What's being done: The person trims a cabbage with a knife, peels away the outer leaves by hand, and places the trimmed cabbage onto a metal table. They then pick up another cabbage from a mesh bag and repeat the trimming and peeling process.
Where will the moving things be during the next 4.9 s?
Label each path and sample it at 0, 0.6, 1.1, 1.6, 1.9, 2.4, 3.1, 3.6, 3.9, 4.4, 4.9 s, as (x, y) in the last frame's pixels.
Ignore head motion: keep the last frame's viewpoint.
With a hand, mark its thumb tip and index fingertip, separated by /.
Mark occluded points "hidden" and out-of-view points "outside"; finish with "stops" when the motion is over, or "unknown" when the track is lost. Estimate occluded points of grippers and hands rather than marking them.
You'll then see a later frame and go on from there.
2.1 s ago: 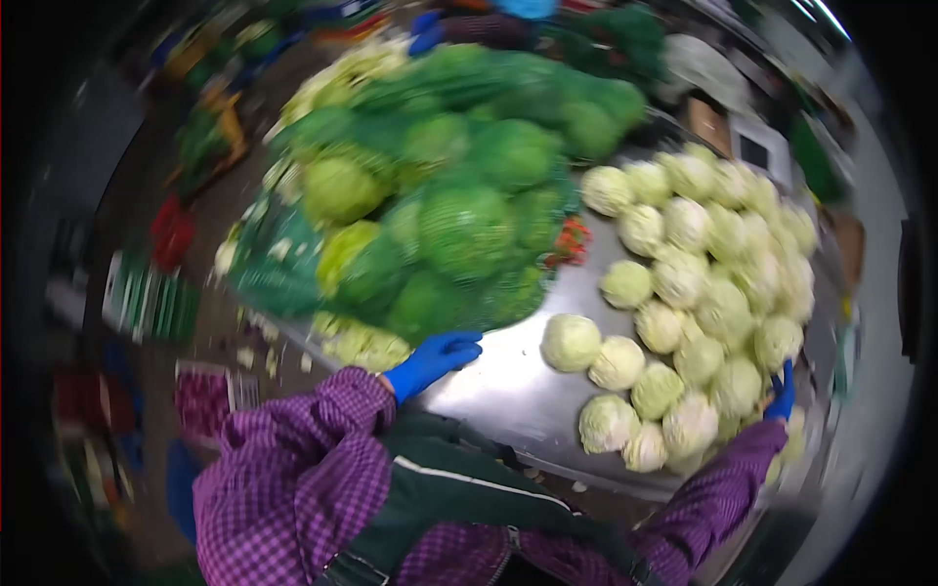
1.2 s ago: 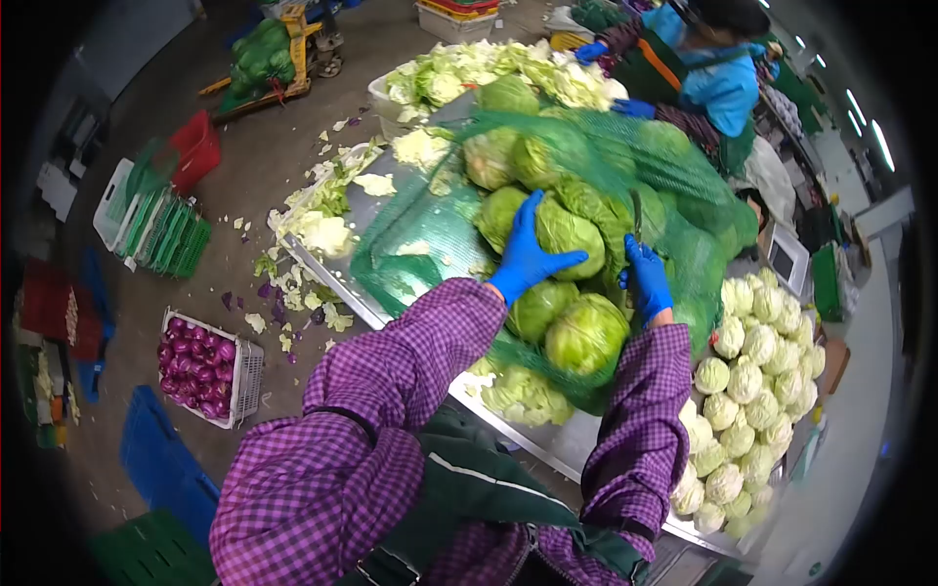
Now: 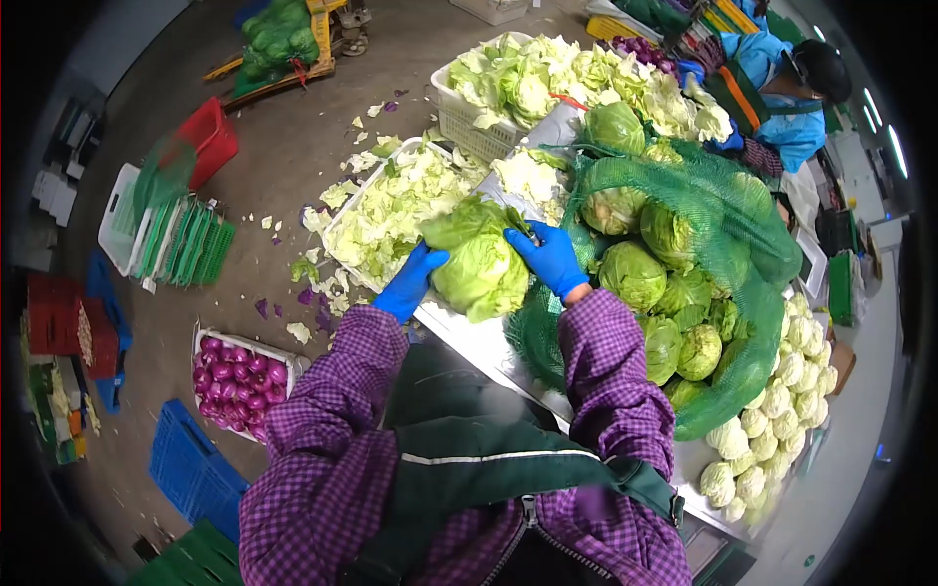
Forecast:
green cabbage: (479, 268) (456, 262) (495, 259) (497, 254) (493, 248) (474, 250) (457, 234) (458, 234) (471, 244) (463, 233) (460, 228)
knife: (522, 224) (546, 205) (524, 295) (517, 272) (515, 269) (521, 220) (500, 229) (498, 212) (511, 200) (478, 213) (528, 202)
left hand: (456, 267)/(455, 228) (436, 250)/(428, 232) (493, 262)/(472, 220) (497, 243)/(474, 210) (491, 230)/(466, 204) (459, 234)/(449, 207) (450, 235)/(422, 221) (449, 230)/(431, 209) (470, 249)/(453, 207) (463, 244)/(438, 196) (449, 220)/(435, 198)
right hand: (506, 242)/(518, 233) (535, 240)/(551, 212) (517, 303)/(519, 301) (514, 289)/(520, 287) (515, 286)/(519, 285) (509, 206)/(505, 219) (496, 250)/(502, 220) (501, 235)/(510, 195) (514, 216)/(518, 212) (487, 227)/(487, 194) (523, 234)/(538, 204)

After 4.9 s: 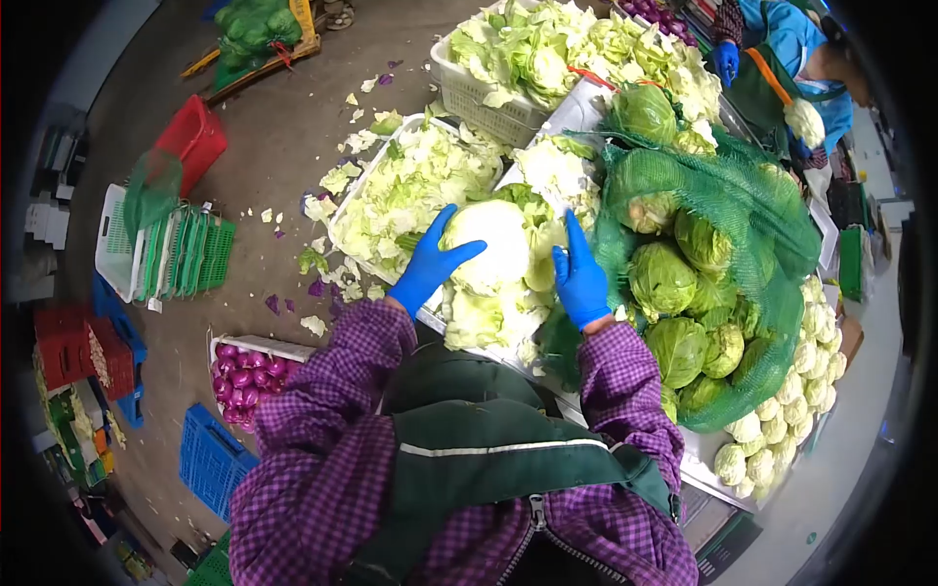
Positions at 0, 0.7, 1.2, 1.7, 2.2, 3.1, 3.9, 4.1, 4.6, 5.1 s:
green cabbage: (487, 245) (502, 250) (511, 250) (516, 243) (488, 235) (486, 255) (516, 265) (501, 260) (513, 260) (520, 266)
knife: (561, 212) (564, 217) (553, 238) (560, 211) (551, 244) (548, 216) (569, 215) (556, 253) (534, 248) (587, 234)
left hand: (476, 239)/(455, 208) (495, 239)/(498, 185) (524, 275)/(485, 197) (522, 272)/(490, 205) (492, 243)/(460, 212) (508, 272)/(452, 224) (513, 295)/(489, 215) (514, 292)/(467, 247) (530, 291)/(488, 224) (501, 303)/(516, 227)
right hand: (556, 249)/(572, 215) (545, 226)/(567, 192) (550, 260)/(553, 245) (555, 217)/(564, 197) (546, 269)/(559, 256) (533, 257)/(556, 229) (551, 248)/(560, 245) (546, 281)/(555, 278) (541, 271)/(553, 234) (583, 247)/(583, 242)

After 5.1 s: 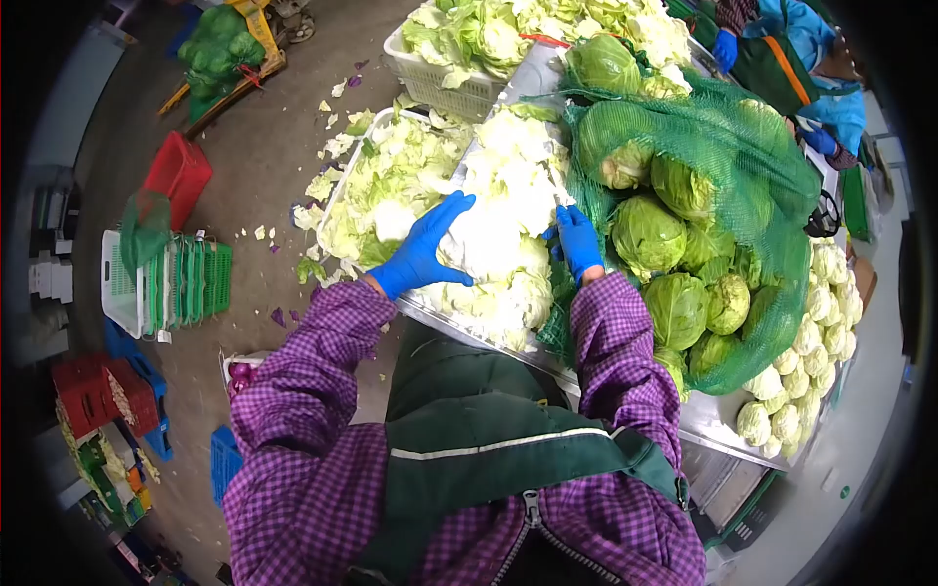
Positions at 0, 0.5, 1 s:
green cabbage: (482, 240) (499, 230) (455, 255)
knife: (558, 198) (527, 176) (520, 171)
left hand: (469, 282)/(471, 202) (517, 263)/(479, 188) (457, 302)/(426, 226)
right hand: (555, 212)/(557, 208) (510, 190)/(519, 172) (503, 201)/(526, 190)

